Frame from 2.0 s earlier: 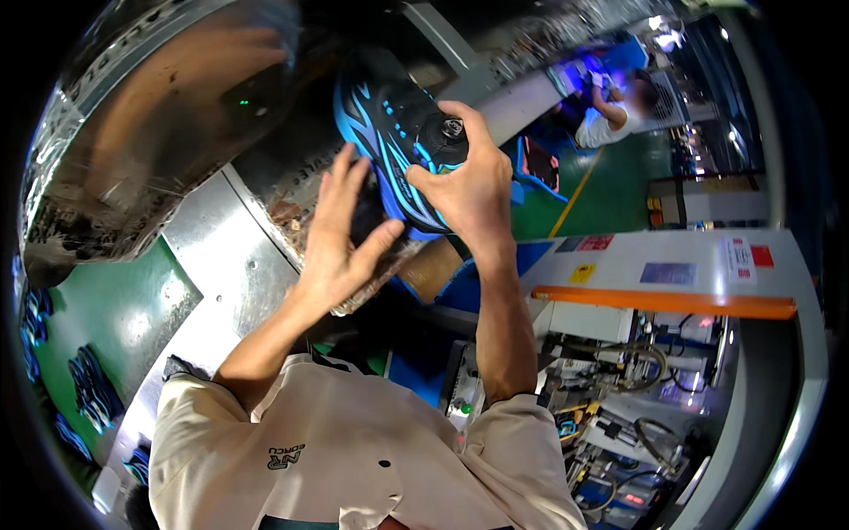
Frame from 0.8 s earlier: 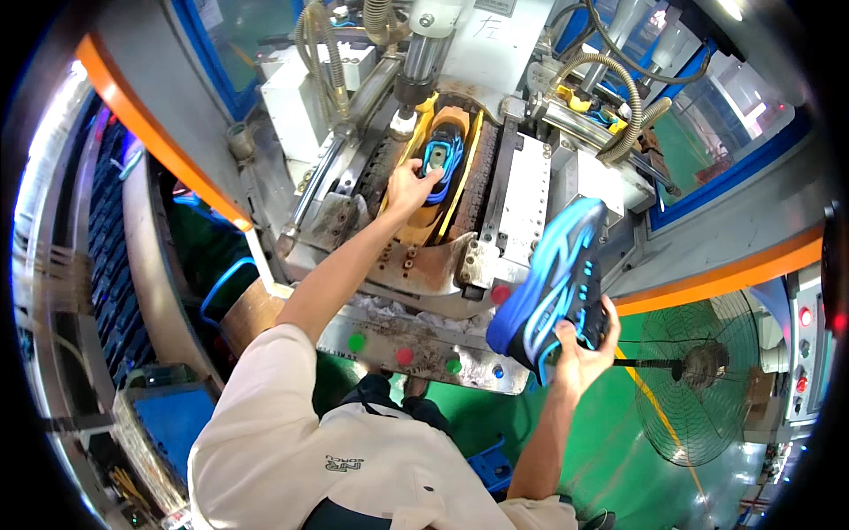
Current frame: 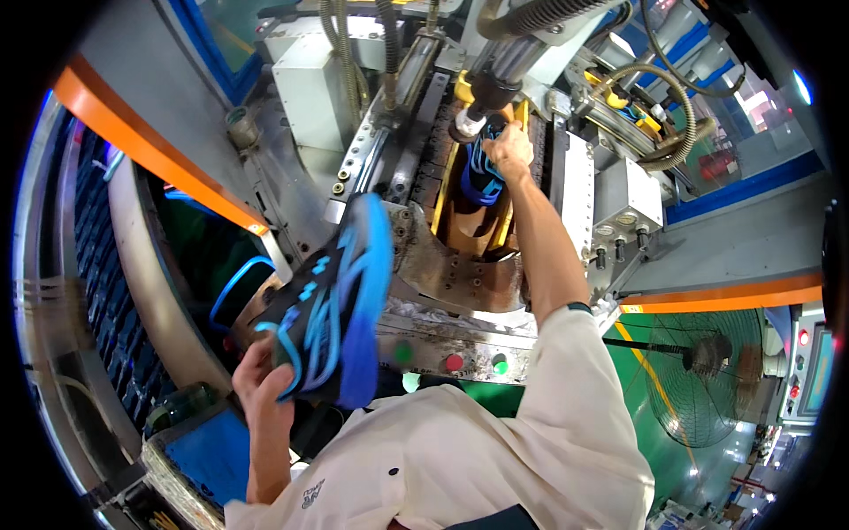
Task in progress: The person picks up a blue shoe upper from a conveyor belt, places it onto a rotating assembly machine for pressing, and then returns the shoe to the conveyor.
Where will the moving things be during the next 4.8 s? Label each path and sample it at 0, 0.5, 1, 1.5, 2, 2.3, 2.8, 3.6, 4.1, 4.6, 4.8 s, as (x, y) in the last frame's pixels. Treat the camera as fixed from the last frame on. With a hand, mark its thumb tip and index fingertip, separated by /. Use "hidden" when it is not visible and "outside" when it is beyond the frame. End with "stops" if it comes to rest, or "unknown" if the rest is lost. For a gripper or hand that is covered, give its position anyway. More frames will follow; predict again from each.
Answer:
black and blue sneaker: (332, 305) (289, 387) (323, 374) (325, 390) (328, 487) (331, 516) outside outside stops
black and blue sneaker: hidden hidden hidden hidden hidden hidden hidden hidden hidden outside (247, 498)
left hand: (287, 373)/(282, 337) (274, 440)/(266, 424) (301, 428)/(292, 412) (310, 442)/(300, 425) (343, 502)/(330, 493) (345, 517)/(343, 513) outside outside (289, 529)/(291, 527) outside/(202, 527) (259, 504)/(229, 438)
right hand: (486, 145)/(513, 135) (417, 282)/(423, 257) (514, 140)/(559, 116) outside outside outside unknown

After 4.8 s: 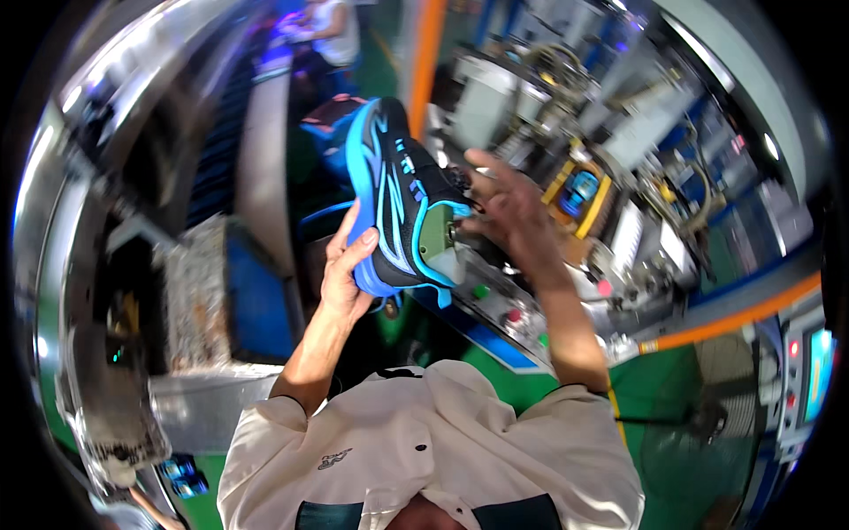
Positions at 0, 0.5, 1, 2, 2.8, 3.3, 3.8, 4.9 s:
black and blue sneaker: (578, 192) (578, 192) (576, 188) (388, 241) (416, 240) (377, 323) (274, 461) (246, 483)
black and blue sneaker: (398, 199) (605, 235) (650, 249) (592, 171) (592, 171) (592, 171) hidden hidden
left hand: (377, 235)/(379, 195) (571, 232)/(567, 217) (573, 194)/(565, 188) (358, 259)/(354, 261) (390, 259)/(383, 262) (367, 354)/(361, 350) (281, 468)/(285, 470) (242, 447)/(237, 447)
right hand: (473, 206)/(470, 159) (597, 261)/(615, 252) (653, 262)/(672, 264) (506, 232)/(515, 212) (642, 84)/(661, 85) (623, 88)/(630, 85) (512, 63)/(504, 51) unknown

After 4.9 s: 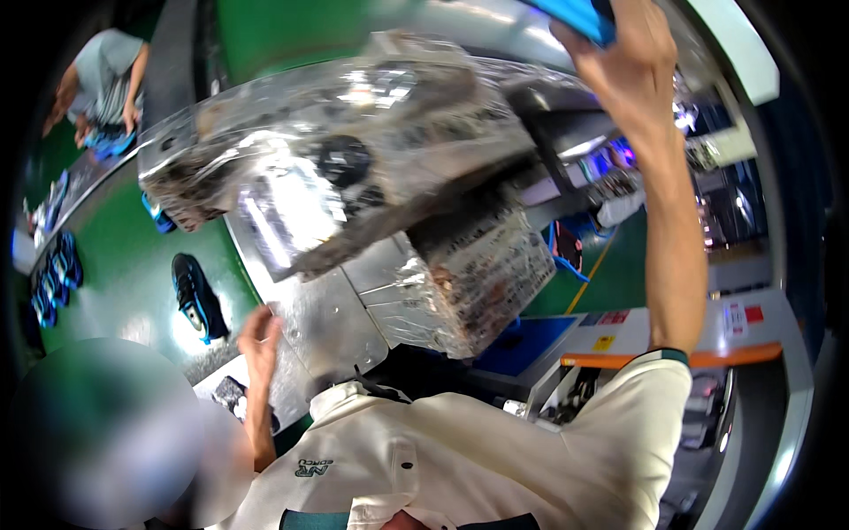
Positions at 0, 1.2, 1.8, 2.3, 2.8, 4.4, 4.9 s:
black and blue sneaker: hidden (586, 500) (576, 482) (584, 431) (508, 429) (222, 271) (233, 277)
black and blue sneaker: (577, 16) (556, 526) outside (562, 480) (580, 482) hidden hidden
left hand: (281, 321)/(270, 307) (565, 494)/(560, 489) (570, 475)/(567, 471) (572, 425)/(568, 415) (483, 429)/(476, 424) (243, 298)/(213, 289) (322, 321)/(305, 297)
right hand: (572, 15)/outside outside outside (566, 477)/(568, 488) (519, 446)/(522, 441) unknown

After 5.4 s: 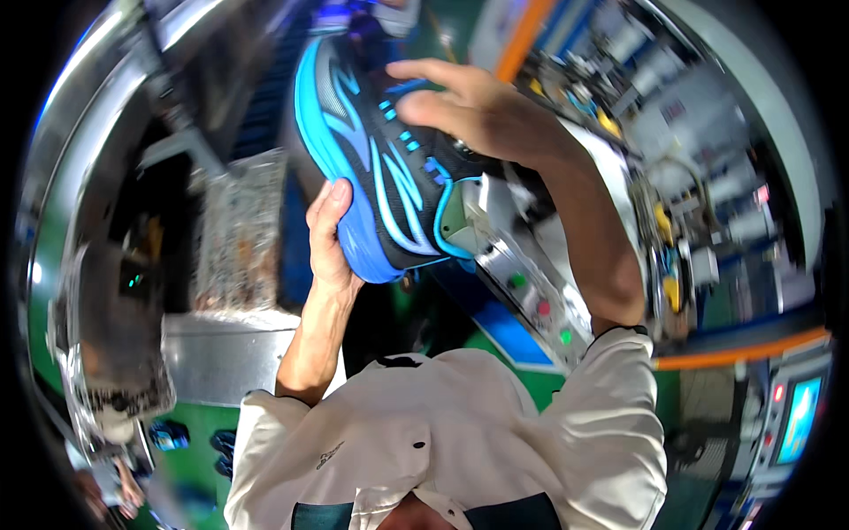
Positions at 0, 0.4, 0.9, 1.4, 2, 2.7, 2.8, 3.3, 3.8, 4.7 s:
black and blue sneaker: hidden (678, 254) (640, 220) (638, 211) (505, 204) (294, 403) (269, 416) (222, 423) (241, 415) hidden
black and blue sneaker: (378, 166) (593, 257) (669, 324) (671, 249) (622, 214) hidden hidden hidden hidden hidden
left hand: (341, 184)/(367, 159) (578, 244)/(576, 246) (634, 232)/(620, 221) (605, 213)/(601, 210) (439, 254)/(426, 251) (297, 413)/(301, 417) (276, 422)/(279, 427) (252, 406)/(244, 429) (248, 409)/(241, 429) (267, 233)/(237, 219)
right hand: (398, 131)/(407, 78) (602, 278)/(613, 258) (673, 339)/(682, 344) (676, 244)/(681, 253) (617, 206)/(636, 207) (486, 171)/(484, 161) (428, 136)/(423, 126) (300, 114)/(317, 112) (299, 129)/(312, 132) (415, 363)/(412, 363)

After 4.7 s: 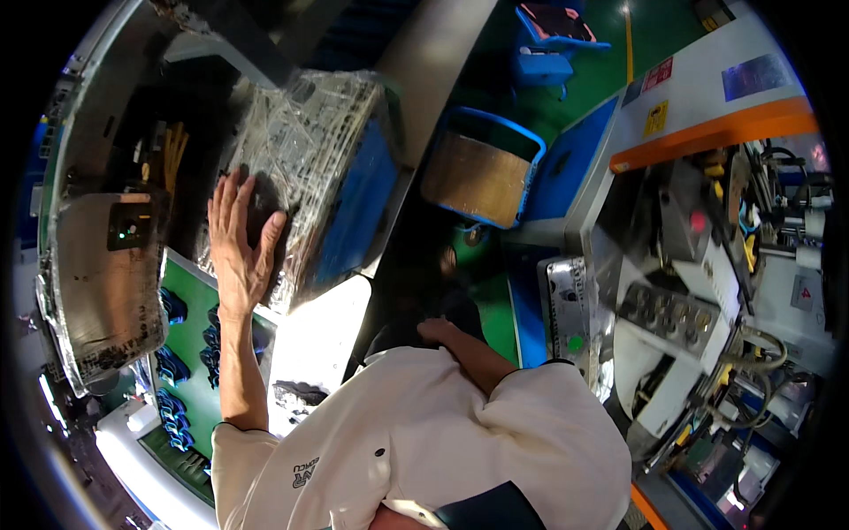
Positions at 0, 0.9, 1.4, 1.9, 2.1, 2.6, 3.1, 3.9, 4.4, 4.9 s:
right hand: (426, 337)/(424, 333) (536, 268)/(530, 264) (488, 249)/(481, 251) (477, 262)/(476, 259) (474, 247)/(472, 247) (473, 253)/(471, 254) (469, 251)/(466, 252) (479, 237)/(477, 237) stops

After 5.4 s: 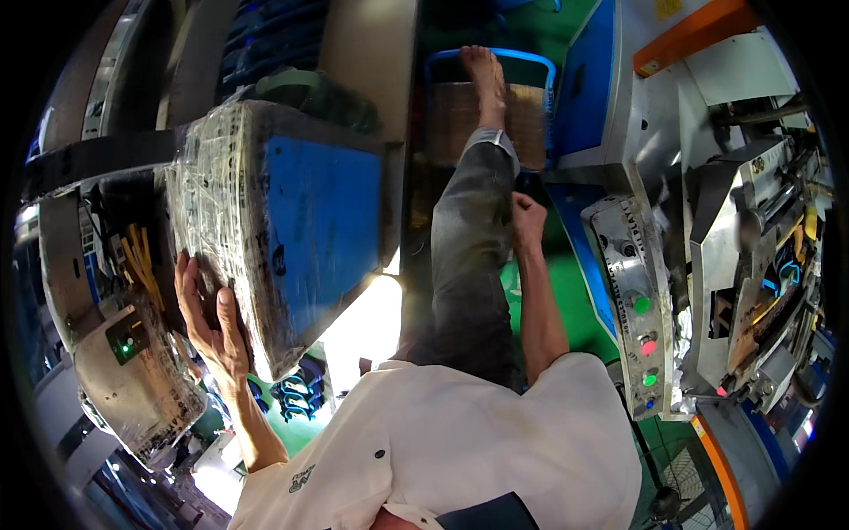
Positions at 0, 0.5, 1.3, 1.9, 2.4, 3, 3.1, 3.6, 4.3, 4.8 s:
left hand: (223, 288)/(192, 258) (223, 287)/(192, 258) (222, 284)/(192, 253) (222, 286)/(190, 255) (220, 286)/(191, 256) (220, 287)/(191, 255) (219, 288)/(190, 256) (222, 284)/(191, 255) (230, 268)/(195, 243) (230, 265)/(194, 238)
right hand: (508, 194)/(507, 193) (501, 192)/(502, 192) (510, 182)/(511, 181) (497, 198)/(494, 200) (501, 189)/(499, 191) (491, 199)/(490, 202) (497, 196)/(496, 198) (494, 185)/(492, 190) (517, 287)/(507, 290) (603, 291)/(598, 252)

